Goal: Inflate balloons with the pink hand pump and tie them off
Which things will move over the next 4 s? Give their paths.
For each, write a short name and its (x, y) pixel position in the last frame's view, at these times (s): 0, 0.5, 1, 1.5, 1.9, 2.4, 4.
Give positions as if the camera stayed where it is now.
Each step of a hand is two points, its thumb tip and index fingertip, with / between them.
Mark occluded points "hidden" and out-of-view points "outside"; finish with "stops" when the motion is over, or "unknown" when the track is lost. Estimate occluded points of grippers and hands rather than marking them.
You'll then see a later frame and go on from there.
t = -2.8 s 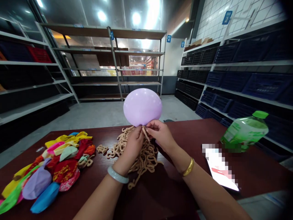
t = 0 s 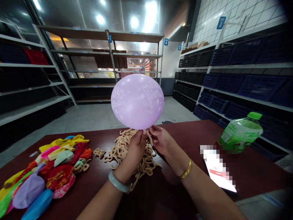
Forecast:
lilac balloon with white print: (137, 101) (152, 113) (136, 106) (131, 110) (131, 111) (127, 114) hidden
plain lavender balloon: (29, 190) (29, 190) (29, 190) (29, 190) (29, 190) (29, 190) (73, 121)
tan balloon tie: (150, 136) (151, 138) (152, 139) (155, 131) (146, 135) (139, 127) hidden
left hand: (146, 132)/(149, 136) (153, 134)/(155, 134) (148, 132)/(143, 137) (152, 133)/(149, 141) (148, 131)/(143, 139) (137, 128)/(139, 133) (120, 123)/(127, 123)

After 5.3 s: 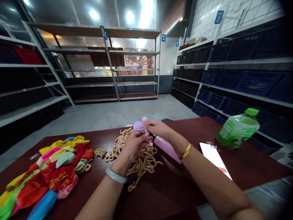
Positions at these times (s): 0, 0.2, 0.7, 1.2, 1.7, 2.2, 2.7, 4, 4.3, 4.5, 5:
plain lavender balloon: (139, 126) (140, 128) (118, 126) (115, 126) (118, 124) (116, 125) (118, 124) (116, 125) (115, 130) (118, 127) (93, 133)
pink hand pump: (165, 147) (167, 149) (157, 136) (152, 142) (152, 143) (152, 144) (153, 144) (151, 146) (151, 144) (151, 142) (141, 139)
left hand: (149, 134)/(148, 133) (145, 131)/(145, 129) (117, 124)/(118, 123) (117, 124)/(117, 123) (123, 124)/(122, 121) (123, 123)/(122, 120) (126, 123)/(127, 123) (123, 122)/(126, 124) (127, 125)/(129, 126) (125, 124)/(126, 126) (106, 123)/(104, 127)
right hand: (143, 125)/(145, 132) (155, 139)/(159, 136) (154, 141)/(154, 135) (149, 149)/(149, 142) (149, 149)/(147, 142) (148, 150)/(146, 144) (149, 148)/(147, 144) (148, 150)/(145, 147) unknown

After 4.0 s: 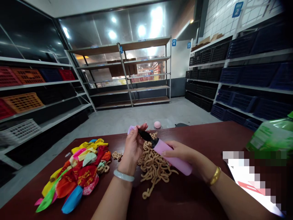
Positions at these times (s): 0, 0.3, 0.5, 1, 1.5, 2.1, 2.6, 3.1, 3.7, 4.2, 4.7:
plain lavender balloon: (131, 130) (130, 134) (133, 131) (112, 136) (110, 137) (116, 133) (119, 139) (104, 141) (110, 130) (112, 129) (95, 132)
pink hand pump: (166, 152) (165, 149) (165, 147) (155, 144) (159, 141) (159, 141) (156, 144) (164, 144) (162, 145) (162, 143) (167, 144)
left hand: (138, 127)/(140, 128) (141, 129)/(143, 130) (139, 128)/(141, 131) (122, 127)/(121, 131) (122, 127)/(123, 129) (122, 126)/(125, 128) (131, 129)/(131, 132) (120, 129)/(118, 132) (131, 131)/(129, 132) (135, 132)/(133, 133) (119, 131)/(117, 132)

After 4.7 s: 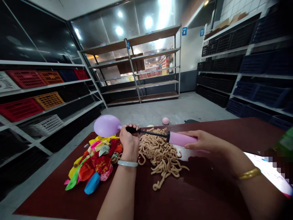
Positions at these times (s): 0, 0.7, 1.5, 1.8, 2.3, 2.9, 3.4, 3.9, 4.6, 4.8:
plain lavender balloon: (107, 126) (126, 135) (127, 118) (117, 132) (126, 125) (108, 137) (119, 128) (112, 131) (109, 128) (111, 132)
pink hand pump: (178, 139) (172, 141) (174, 140) (174, 138) (175, 141) (178, 138) (173, 140) (178, 140) (178, 141) (180, 141)
left hand: (129, 125)/(127, 126) (151, 128)/(152, 130) (155, 129)/(157, 132) (140, 125)/(139, 126) (153, 128)/(154, 131) (133, 125)/(132, 126) (153, 127)/(153, 130) (143, 125)/(142, 126) (134, 124)/(133, 125) (137, 124)/(136, 126)
right hand: (186, 147)/(177, 134) (174, 145)/(173, 138) (173, 144)/(176, 137) (174, 143)/(177, 138) (175, 145)/(177, 139) (177, 143)/(180, 137) (172, 144)/(175, 139) (176, 146)/(179, 139) (177, 149)/(179, 142) (179, 149)/(181, 142)

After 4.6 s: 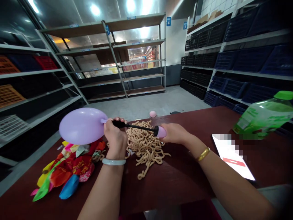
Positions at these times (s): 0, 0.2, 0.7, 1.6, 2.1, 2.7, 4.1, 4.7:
plain lavender balloon: (83, 126) (86, 129) (88, 125) (92, 125) (86, 131) (86, 135) (87, 130) (74, 130)
left hand: (114, 119)/(113, 120) (118, 119)/(116, 121) (132, 120)/(132, 123) (134, 122)/(135, 126) (122, 121)/(124, 124) (122, 121)/(124, 124) (126, 121)/(127, 123) (118, 119)/(119, 122)

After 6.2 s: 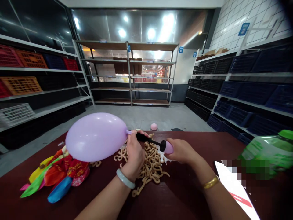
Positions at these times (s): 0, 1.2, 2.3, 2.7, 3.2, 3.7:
plain lavender balloon: (96, 137) (115, 111) (149, 110) (140, 101) (141, 108) (175, 120)
pink hand pump: (168, 147) (177, 150) (185, 156) stops
tan balloon tie: hidden hidden hidden (151, 157) (166, 141) (156, 139)
left hand: (138, 131)/(139, 133) (137, 130)/(137, 135) (144, 127)/(144, 132) (142, 127)/(142, 130) (146, 129)/(146, 133) (158, 139)/(159, 141)
right hand: (167, 154)/(168, 148) (169, 149)/(175, 144) (152, 167)/(153, 167) (150, 157)/(151, 159) (166, 135)/(164, 136) (157, 146)/(155, 146)

